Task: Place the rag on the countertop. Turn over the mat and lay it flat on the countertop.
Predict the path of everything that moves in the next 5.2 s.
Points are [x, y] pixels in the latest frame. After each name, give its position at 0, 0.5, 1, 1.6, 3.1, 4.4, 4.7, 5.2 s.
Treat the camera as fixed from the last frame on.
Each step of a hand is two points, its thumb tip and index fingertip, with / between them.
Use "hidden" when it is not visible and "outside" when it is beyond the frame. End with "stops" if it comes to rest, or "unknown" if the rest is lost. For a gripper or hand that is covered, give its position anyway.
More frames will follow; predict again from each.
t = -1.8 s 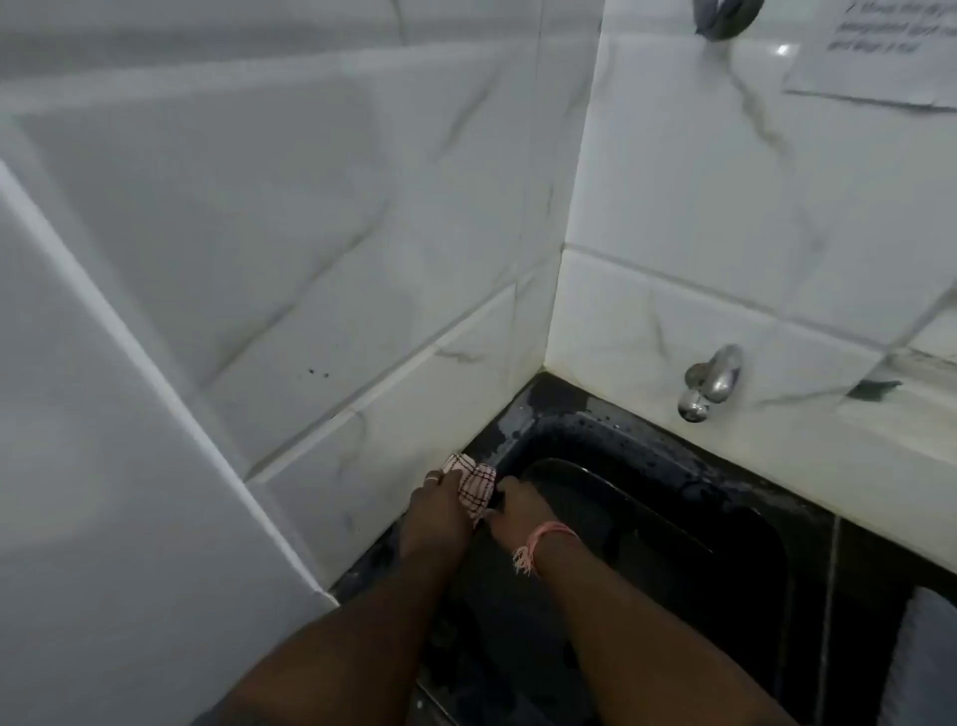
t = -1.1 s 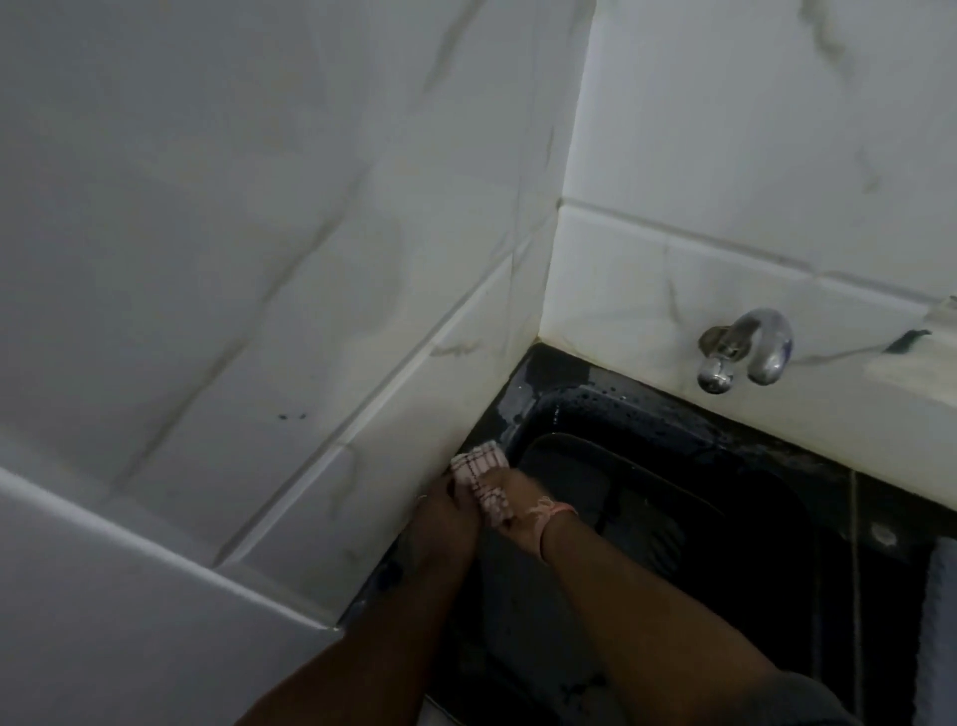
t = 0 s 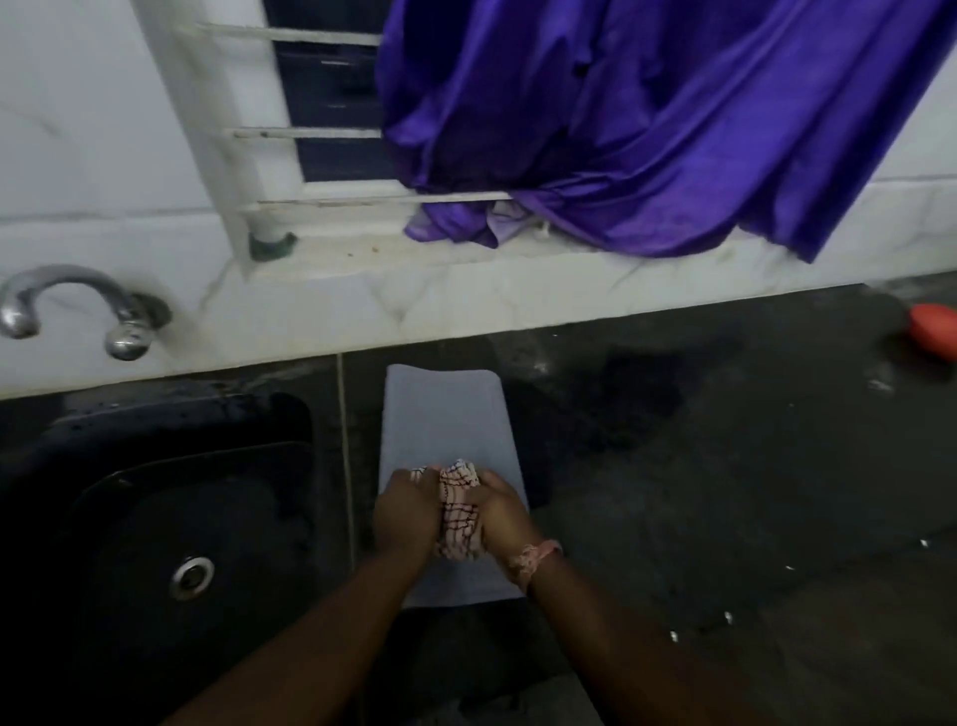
checked cloth rag: [458, 509] [596, 500] [615, 495] stops
grey ribbed silicone mat: [450, 464] [450, 464] [450, 464] [461, 483] [450, 495] [388, 451] [394, 451] [444, 491]
left hand: [430, 468]/[429, 487] [578, 505]/[573, 478] [454, 480]/[463, 473] [402, 502]/[413, 514] [405, 467]/[406, 476] [332, 527]/[346, 521] [328, 525]/[336, 515] [337, 536]/[340, 528]
right hand: [464, 500]/[450, 484] [620, 487]/[619, 477] [530, 484]/[528, 474] [502, 503]/[516, 479] [498, 485]/[506, 468] [331, 334]/[313, 323] [359, 335]/[342, 321] [503, 442]/[495, 437]

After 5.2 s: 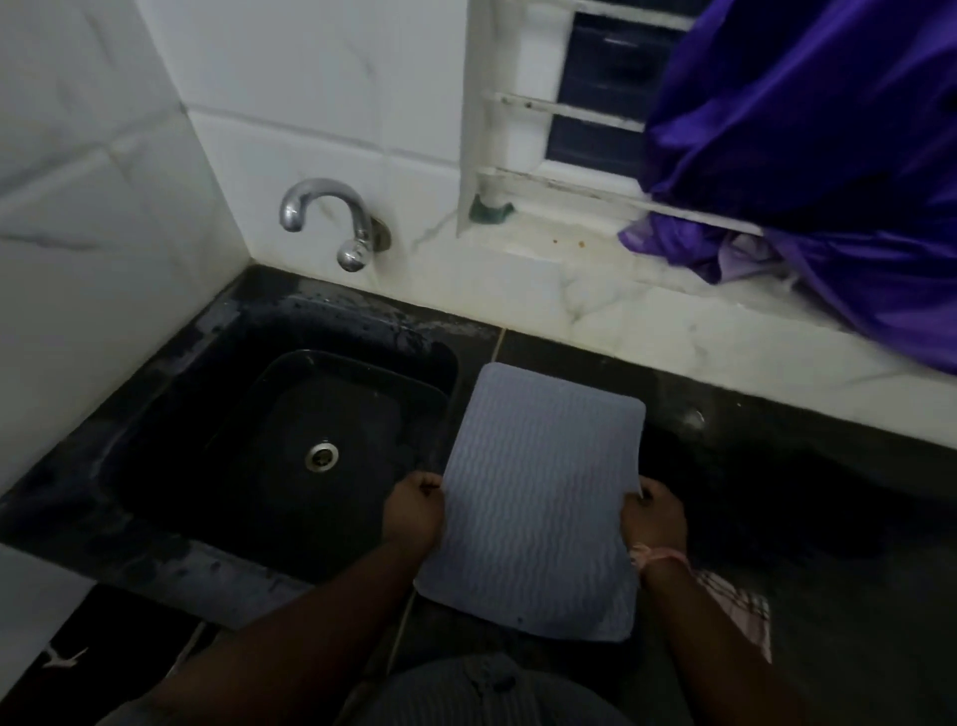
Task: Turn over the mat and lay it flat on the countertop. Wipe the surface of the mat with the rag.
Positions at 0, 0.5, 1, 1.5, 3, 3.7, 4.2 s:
checked cloth rag: [740, 612] [766, 649] [741, 582] [567, 579] [462, 543] [467, 476] [463, 505]
left hand: [434, 493]/[439, 487] [435, 530]/[436, 522] [423, 592]/[426, 568] [424, 587]/[430, 563] [434, 579]/[442, 561] [439, 542]/[424, 518] [442, 548]/[442, 543]
right hand: [626, 493]/[619, 483] [661, 563]/[717, 553] [716, 589]/[728, 580] [582, 509]/[575, 497] [457, 584]/[437, 561] [467, 496]/[440, 481] [447, 533]/[434, 519]

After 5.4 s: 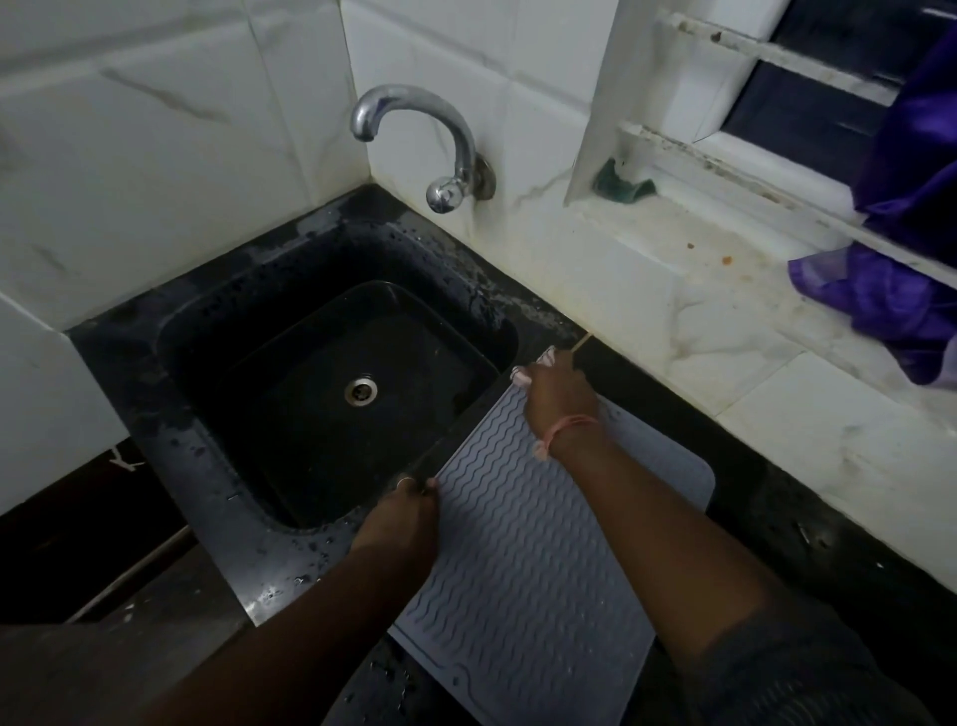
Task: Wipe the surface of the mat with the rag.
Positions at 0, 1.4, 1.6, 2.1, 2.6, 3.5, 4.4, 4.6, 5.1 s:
checked cloth rag: [534, 370] [540, 361] [486, 428] [548, 372] [448, 494] [457, 455] [389, 536] [472, 440] [429, 492]
left hand: [429, 528]/[433, 470] [431, 518]/[437, 471] [430, 505]/[437, 469] [417, 540]/[436, 468] [376, 559]/[404, 517] [352, 561]/[355, 565] [344, 543]/[345, 560] [349, 547]/[349, 555] [401, 519]/[410, 515]
right hand: [533, 390]/[528, 368] [543, 378]/[542, 364] [484, 436]/[483, 420] [552, 383]/[556, 369] [441, 494]/[438, 481] [456, 460]/[462, 445] [377, 545]/[377, 532] [466, 435]/[475, 431] [428, 498]/[421, 481]

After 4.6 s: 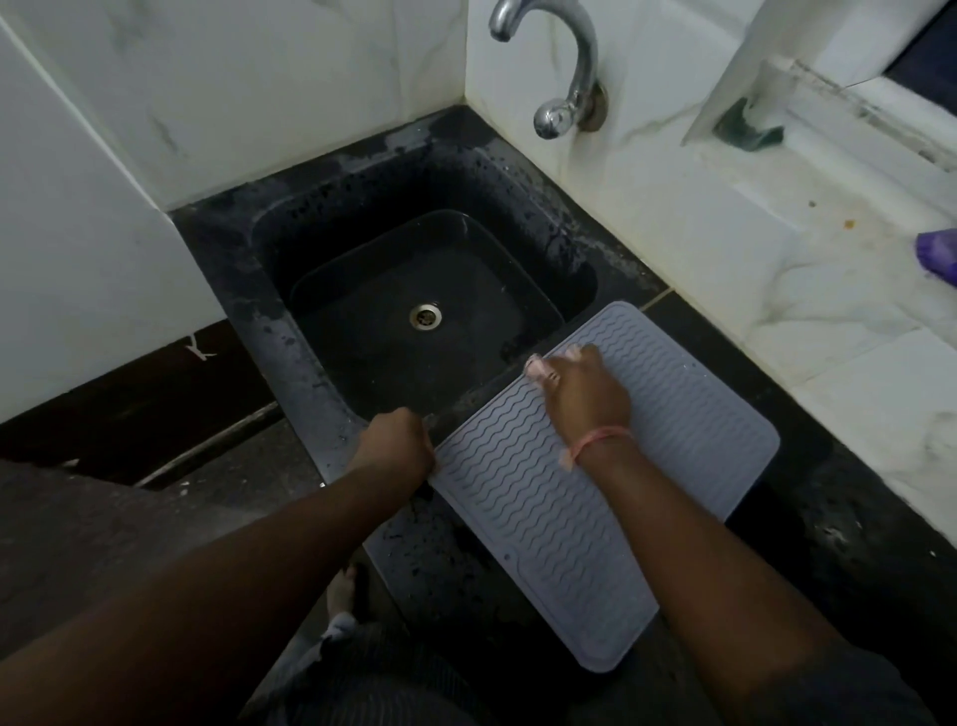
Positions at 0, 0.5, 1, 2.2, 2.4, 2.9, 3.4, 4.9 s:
checked cloth rag: [547, 370] [503, 410] [533, 377] [629, 296] [594, 325] [633, 304] [571, 381] [548, 394]
left hand: [424, 447]/[424, 454] [476, 429]/[481, 429] [492, 430]/[506, 394] [523, 419]/[540, 356] [522, 423]/[540, 360] [523, 422]/[528, 360] [524, 418]/[538, 360] [512, 444]/[539, 364]
right hand: [545, 363]/[550, 363] [502, 415]/[495, 400] [533, 376]/[531, 369] [633, 301]/[634, 303] [598, 332]/[595, 318] [637, 319]/[642, 313] [564, 393]/[561, 371] [544, 398]/[539, 384]

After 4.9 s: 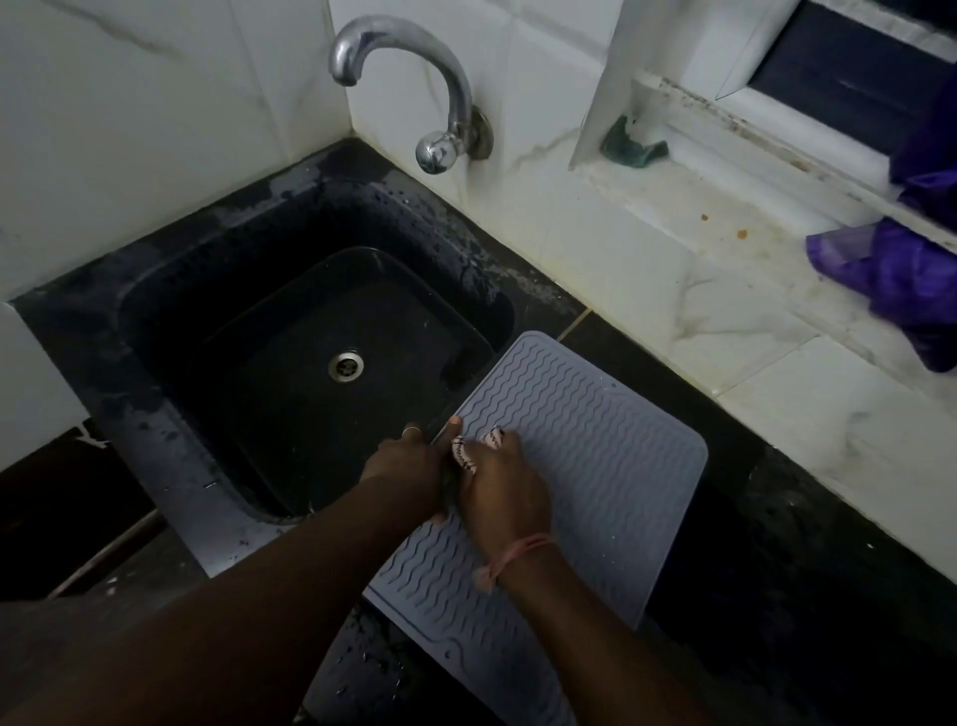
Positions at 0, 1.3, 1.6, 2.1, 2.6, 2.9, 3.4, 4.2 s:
checked cloth rag: [471, 451] [473, 453] [435, 516] [401, 557] [455, 453] [389, 525] [381, 526] [390, 578]
left hand: [441, 511]/[461, 415] [384, 528]/[405, 487] [374, 544]/[396, 493] [360, 551]/[367, 564] [363, 565]/[360, 544] [353, 560]/[356, 552] [348, 546]/[349, 551] [353, 547]/[348, 550]
right hand: [466, 458]/[461, 441] [471, 459]/[471, 439] [427, 518]/[425, 504] [390, 570]/[390, 536] [451, 460]/[458, 444] [384, 532]/[382, 513] [379, 541]/[373, 507] [389, 581]/[386, 572]

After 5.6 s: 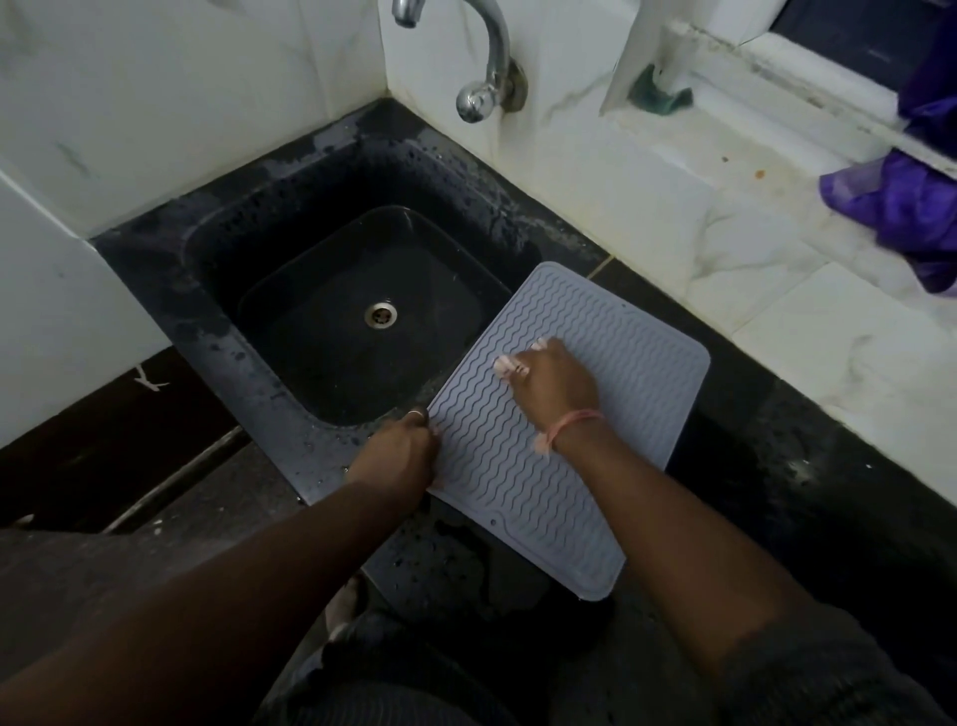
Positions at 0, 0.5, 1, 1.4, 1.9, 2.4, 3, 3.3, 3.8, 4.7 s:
checked cloth rag: [516, 364] [465, 453] [541, 357] [483, 415] [478, 452] [539, 354] [541, 355] [520, 369] [526, 373] [409, 443]
left hand: [429, 453]/[429, 454] [438, 440]/[435, 442] [441, 447]/[438, 443] [474, 376]/[503, 400] [457, 440]/[461, 406] [450, 468]/[463, 406] [447, 450]/[466, 405] [458, 432]/[463, 410] [455, 433]/[463, 408] [385, 441]/[382, 450]
right hand: [518, 364]/[519, 373] [458, 464]/[451, 455] [529, 334]/[533, 357] [489, 442]/[483, 396] [481, 469]/[485, 417] [543, 365]/[539, 339] [545, 360]/[535, 340] [519, 377]/[517, 362] [528, 381]/[522, 368] [387, 455]/[403, 438]

